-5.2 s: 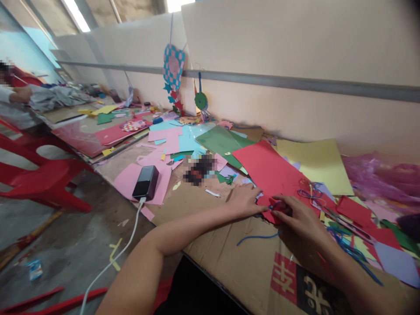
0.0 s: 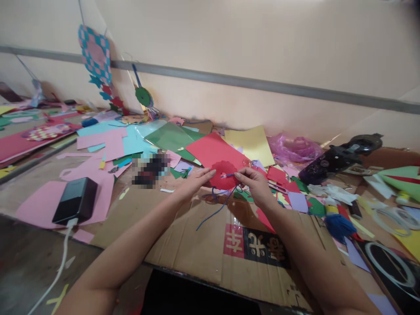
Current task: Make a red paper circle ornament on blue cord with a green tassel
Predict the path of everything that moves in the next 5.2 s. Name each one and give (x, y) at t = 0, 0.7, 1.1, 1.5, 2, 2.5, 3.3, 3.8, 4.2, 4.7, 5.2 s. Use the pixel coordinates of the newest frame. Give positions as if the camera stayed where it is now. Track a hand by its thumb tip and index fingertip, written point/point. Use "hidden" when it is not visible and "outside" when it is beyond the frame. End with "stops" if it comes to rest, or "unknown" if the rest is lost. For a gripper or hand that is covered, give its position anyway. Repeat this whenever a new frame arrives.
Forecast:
red paper circle with blue cord: (224, 176) (220, 183) (220, 184) (223, 183) (228, 174) (229, 173) (216, 190) stops
left hand: (218, 171)/(222, 173) (218, 179)/(219, 180) (219, 179)/(220, 181) (219, 176)/(221, 180) (218, 179)/(212, 186) (212, 170)/(211, 176) (220, 186)/(218, 183) (221, 181)/(221, 183) stops
right hand: (234, 173)/(236, 178) (231, 177)/(236, 181) (231, 176)/(236, 181) (231, 179)/(234, 183) (238, 172)/(241, 176) (238, 172)/(241, 175) (225, 185)/(226, 187) (226, 186)/(227, 187) (226, 185)/(227, 187) (226, 185)/(228, 187) (226, 184)/(225, 184)

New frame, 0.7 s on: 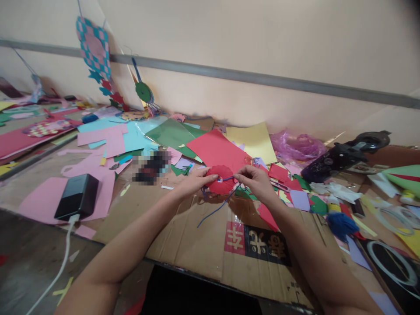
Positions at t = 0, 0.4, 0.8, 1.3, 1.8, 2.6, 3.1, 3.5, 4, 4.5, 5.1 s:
red paper circle with blue cord: (220, 180) (221, 181) (224, 180) (229, 171) (230, 170) (217, 187) stops
left hand: (219, 176)/(220, 177) (220, 177)/(221, 178) (220, 174)/(222, 177) (219, 176)/(213, 183) (213, 167)/(212, 173) (221, 184)/(219, 181) (222, 179)/(222, 180) stops
right hand: (232, 174)/(237, 178) (232, 173)/(237, 178) (232, 177)/(235, 181) (239, 169)/(243, 174) (239, 169)/(242, 173) (226, 183)/(228, 184) (227, 183)/(228, 185) (227, 182)/(228, 185) (227, 182)/(229, 184) (227, 181)/(226, 182) (229, 179)/(229, 177)

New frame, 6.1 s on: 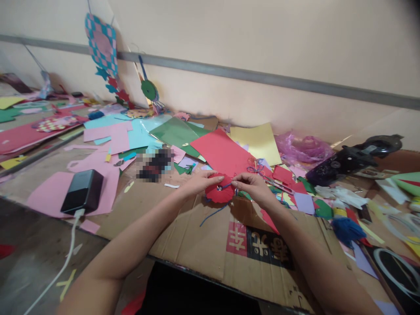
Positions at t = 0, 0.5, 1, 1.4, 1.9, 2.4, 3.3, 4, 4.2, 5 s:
left hand: (226, 178)/(224, 183) (225, 178)/(225, 183) (226, 178)/(224, 183) (227, 183)/(226, 188) (229, 188)/(227, 190) (227, 191)/(228, 189) (227, 183)/(227, 185) stops

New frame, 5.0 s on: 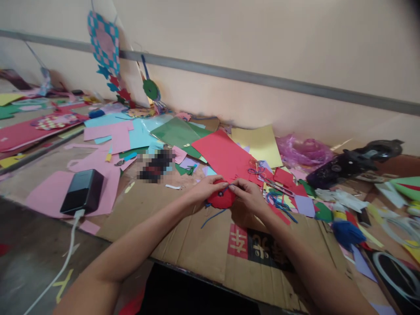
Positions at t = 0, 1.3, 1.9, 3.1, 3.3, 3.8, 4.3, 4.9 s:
red paper circle with blue cord: (221, 194) (221, 189) (223, 182) (228, 193) (228, 193) (225, 190) (222, 183) (222, 184)
left hand: (231, 184)/(226, 187) (226, 174)/(222, 176) (226, 180)/(225, 178) (235, 194)/(233, 189) (234, 195)/(231, 189) (232, 191)/(230, 184) (228, 183)/(226, 174) (229, 177)/(225, 174)
right hand: (229, 186)/(229, 192) (232, 183)/(232, 187) (236, 178)/(235, 179) (238, 179)/(236, 180) (238, 180)/(236, 180) (239, 179)/(238, 179) (232, 183)/(234, 184) (231, 184)/(235, 185)

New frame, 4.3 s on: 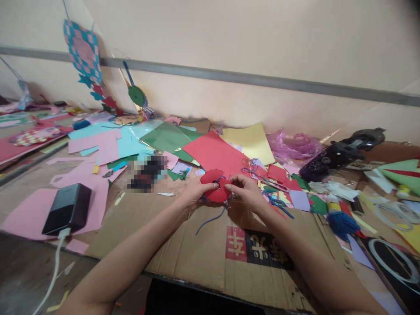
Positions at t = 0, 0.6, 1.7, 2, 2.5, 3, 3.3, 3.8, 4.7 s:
left hand: (221, 185)/(219, 176) (221, 179)/(218, 177) (221, 183)/(217, 177) (221, 185)/(219, 177) (223, 187)/(221, 181) (224, 187)/(220, 182) (222, 184)/(219, 176) (221, 181)/(219, 176) (219, 174)/(219, 172)

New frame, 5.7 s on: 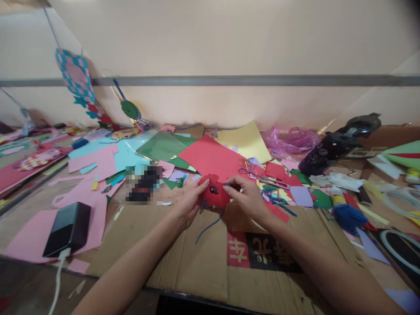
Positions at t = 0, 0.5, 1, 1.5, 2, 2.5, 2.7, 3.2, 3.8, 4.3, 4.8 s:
left hand: (213, 179)/(213, 176) (211, 178)/(212, 175) (211, 178)/(212, 175) (210, 179)/(211, 176) (210, 179)/(211, 176) (212, 180)/(211, 177) (209, 177)/(207, 180) stops

